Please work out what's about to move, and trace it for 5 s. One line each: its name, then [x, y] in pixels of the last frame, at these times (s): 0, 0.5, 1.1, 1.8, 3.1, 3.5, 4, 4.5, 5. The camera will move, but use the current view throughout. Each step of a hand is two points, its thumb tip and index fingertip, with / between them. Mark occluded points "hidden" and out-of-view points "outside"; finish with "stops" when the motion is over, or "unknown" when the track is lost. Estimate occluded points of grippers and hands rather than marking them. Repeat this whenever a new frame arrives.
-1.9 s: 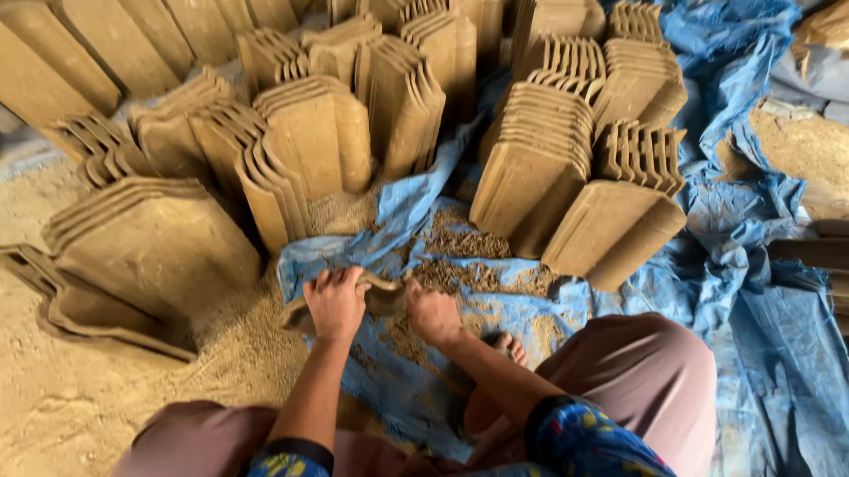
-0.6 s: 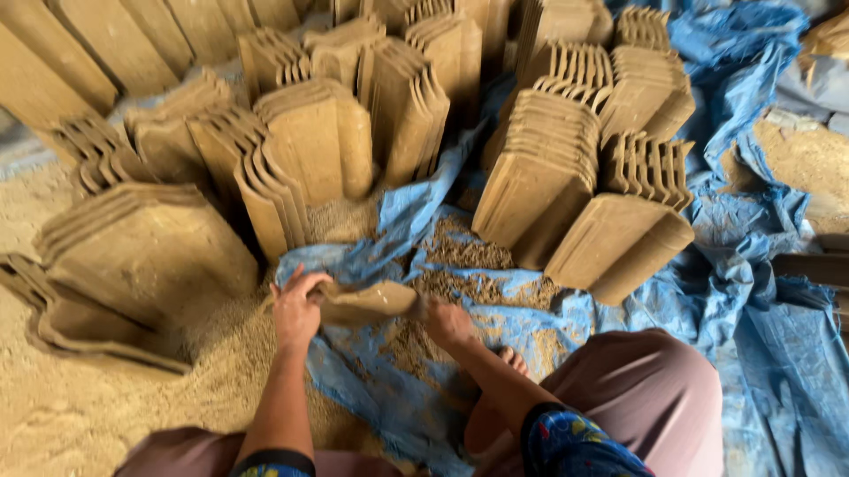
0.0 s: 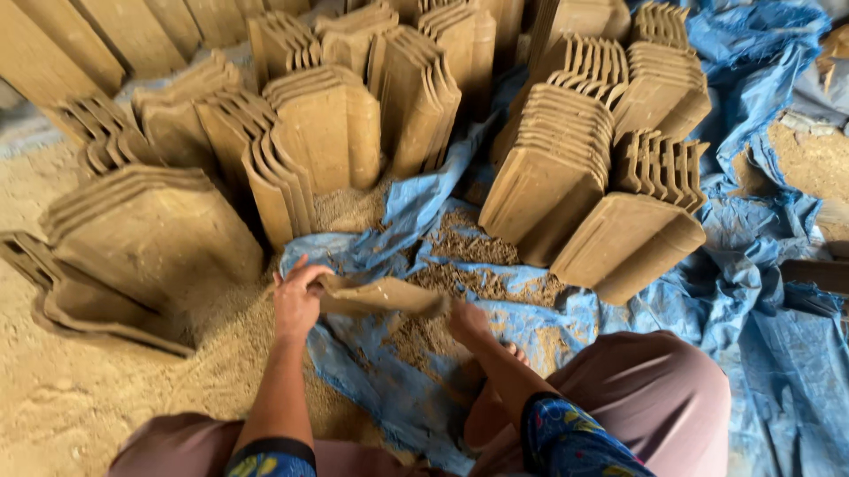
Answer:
tan clay roof tile: [375, 298] [380, 303] [378, 307] [376, 288] [359, 321] [381, 338] [422, 276] [413, 286] [404, 277]
small knife with pink handle: hidden hidden hidden hidden [394, 325] [406, 301] [421, 269] [457, 277] [455, 273]
left hand: [324, 286]/[332, 274] [329, 288]/[338, 277] [334, 286]/[343, 277] [351, 277]/[349, 266] [322, 275]/[318, 296] [354, 302]/[352, 300] [398, 308]/[404, 300] [388, 284]/[380, 290] [381, 280]/[371, 282]
right hand: [448, 317]/[449, 315] [457, 323]/[459, 327] [455, 324]/[460, 332] [424, 297]/[421, 294] [400, 335]/[419, 344] [426, 323]/[428, 328] [437, 285]/[433, 288] [473, 280]/[471, 284] [456, 253]/[456, 268]

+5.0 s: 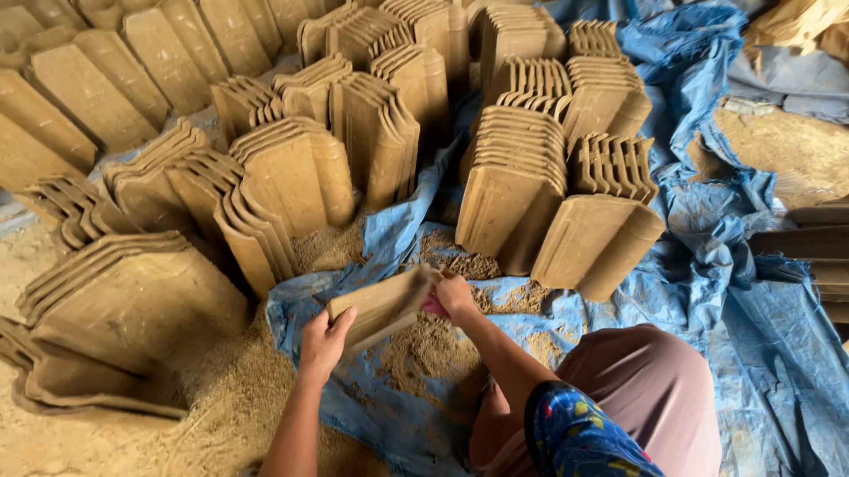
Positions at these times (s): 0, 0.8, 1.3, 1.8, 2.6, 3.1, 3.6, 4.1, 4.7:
tan clay roof tile: [379, 309] [365, 305] [349, 315] [348, 324] [385, 317] [398, 288] [396, 297] [409, 294] [412, 280]
small knife with pink handle: [431, 297] [436, 286] [420, 299] [424, 297] [361, 296] [380, 300] [414, 268] [428, 245] [434, 237]
left hand: [357, 315]/[349, 319] [322, 301]/[307, 304] [301, 317]/[296, 318] [290, 327]/[285, 329] [363, 309]/[362, 299] [375, 301]/[370, 289] [382, 301]/[375, 284] [399, 306]/[398, 286] [403, 305]/[398, 284]
right hand: [429, 277]/[432, 292] [448, 293]/[450, 289] [439, 302]/[432, 288] [420, 305]/[428, 297] [363, 293]/[373, 291] [403, 309]/[399, 310] [428, 280]/[423, 278] [439, 261]/[440, 266] [438, 256]/[441, 247]

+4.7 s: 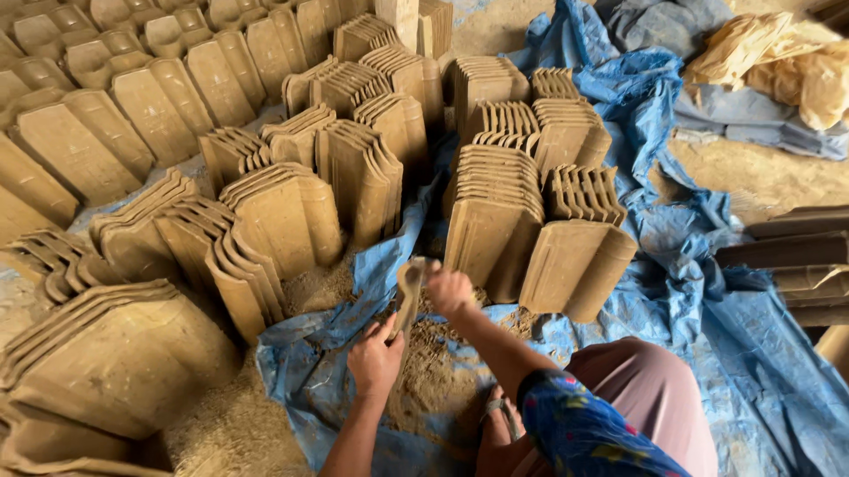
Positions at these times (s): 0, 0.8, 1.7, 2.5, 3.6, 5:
tan clay roof tile: [406, 311] [402, 314] [392, 309] [391, 337] [579, 288] [577, 284]
small knife with pink handle: [424, 268] [397, 305] [445, 354] [427, 298] [648, 245] [638, 238]
left hand: [399, 336]/[392, 317] [396, 330]/[390, 325] [360, 296]/[342, 280] [346, 324]/[362, 338] [559, 262]/[553, 247] [560, 242]/[556, 225]
right hand: [430, 286]/[432, 277] [415, 313]/[413, 316] [440, 340]/[434, 344] [418, 298]/[413, 298] [640, 258]/[648, 255] [638, 241]/[644, 241]

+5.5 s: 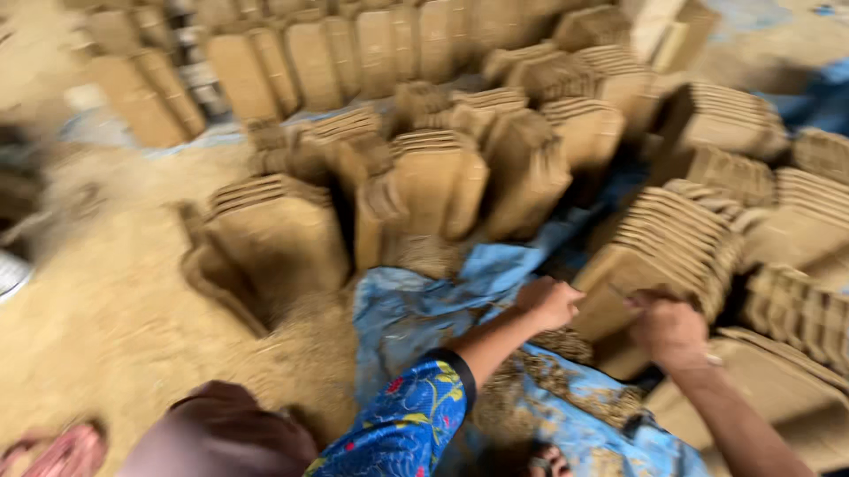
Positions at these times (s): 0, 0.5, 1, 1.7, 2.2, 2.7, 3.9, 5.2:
tan clay roof tile: [212, 281] [212, 281] [176, 277] [217, 315] [425, 348] [462, 355] [468, 378] [474, 373]
small knife with pink handle: [629, 299] [215, 268] [167, 269] [347, 293] [478, 310] [468, 328] [517, 337] [543, 340]
left hand: [576, 311]/[584, 299] [159, 250]/[164, 241] [158, 232]/[172, 221] [196, 294]/[210, 284] [406, 321]/[407, 314] [464, 339]/[453, 313] [467, 369]/[455, 341] [471, 374]/[459, 348]
right hand: [632, 307]/[636, 304] [216, 282]/[224, 279] [147, 283]/[167, 257] [275, 300]/[280, 300] [481, 313]/[488, 318] [476, 353]/[483, 346] [519, 354]/[515, 357] [544, 355]/[543, 361]

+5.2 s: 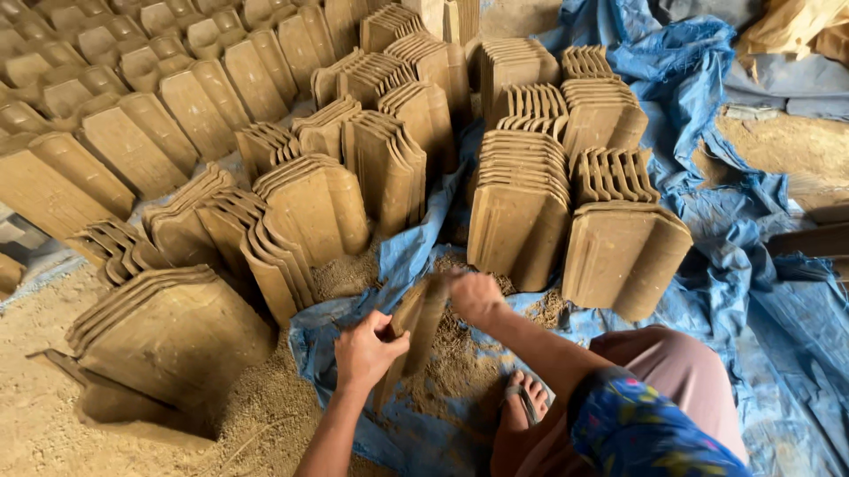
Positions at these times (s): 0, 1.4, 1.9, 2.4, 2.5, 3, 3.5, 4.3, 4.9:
tan clay roof tile: [413, 334] [414, 335] [402, 334] [391, 331] [392, 327] [393, 327] [373, 338] [367, 343] [375, 343]
small knife with pink handle: [451, 278] [459, 285] [433, 300] [398, 324] [394, 331] [389, 297] [424, 322] hidden hidden
left hand: [409, 334]/[390, 321] [406, 331]/[387, 317] [396, 320]/[380, 301] [375, 316]/[365, 298] [376, 317]/[366, 300] [373, 314]/[363, 300] [371, 325]/[366, 309] [402, 326]/[376, 309] [381, 332]/[373, 322]
right hand: [457, 288]/[460, 294] [459, 295]/[458, 285] [427, 281]/[424, 303] [383, 304]/[389, 329] [381, 309]/[388, 335] [401, 312]/[405, 312] [433, 328]/[433, 322] [427, 327]/[432, 351] [437, 340]/[435, 334]

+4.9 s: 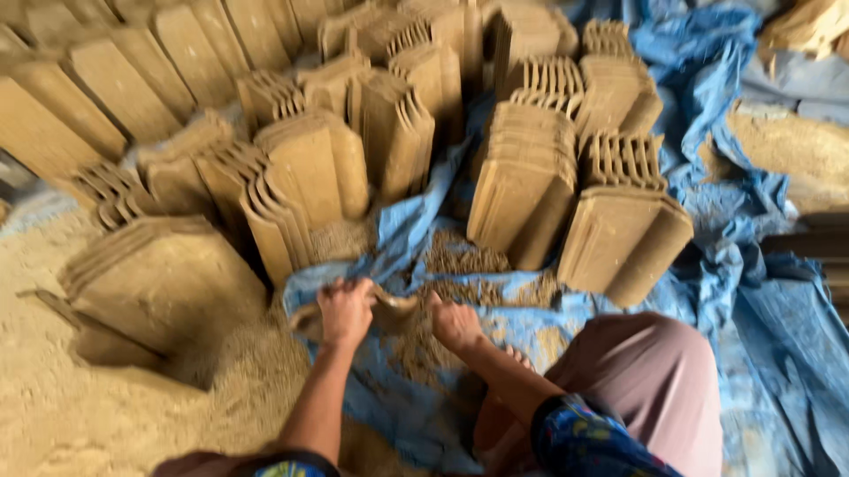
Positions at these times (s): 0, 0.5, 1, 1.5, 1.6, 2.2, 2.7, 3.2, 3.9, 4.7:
tan clay roof tile: [371, 307] [354, 301] [339, 299] [330, 311] [318, 303] [329, 308] [312, 311] [323, 305] [342, 338] [379, 298]
small knife with pink handle: hidden hidden [399, 301] [388, 314] [368, 301] [410, 318] [348, 305] [393, 308] [375, 353] [392, 285]
left hand: [378, 297]/[371, 287] [338, 293]/[343, 279] [359, 312]/[327, 285] [344, 306]/[308, 285] [342, 304]/[305, 284] [320, 304]/[286, 288] [319, 304]/[286, 288] [323, 313]/[288, 291] [293, 290]/[294, 316] [370, 312]/[365, 310]
right hand: [432, 309]/[430, 303] [437, 310]/[440, 300] [400, 309]/[403, 303] [393, 314]/[396, 313] [381, 314]/[381, 309] [417, 321]/[416, 314] [369, 300]/[371, 297] [407, 320]/[412, 321] [379, 364]/[395, 355] [404, 299]/[403, 295]

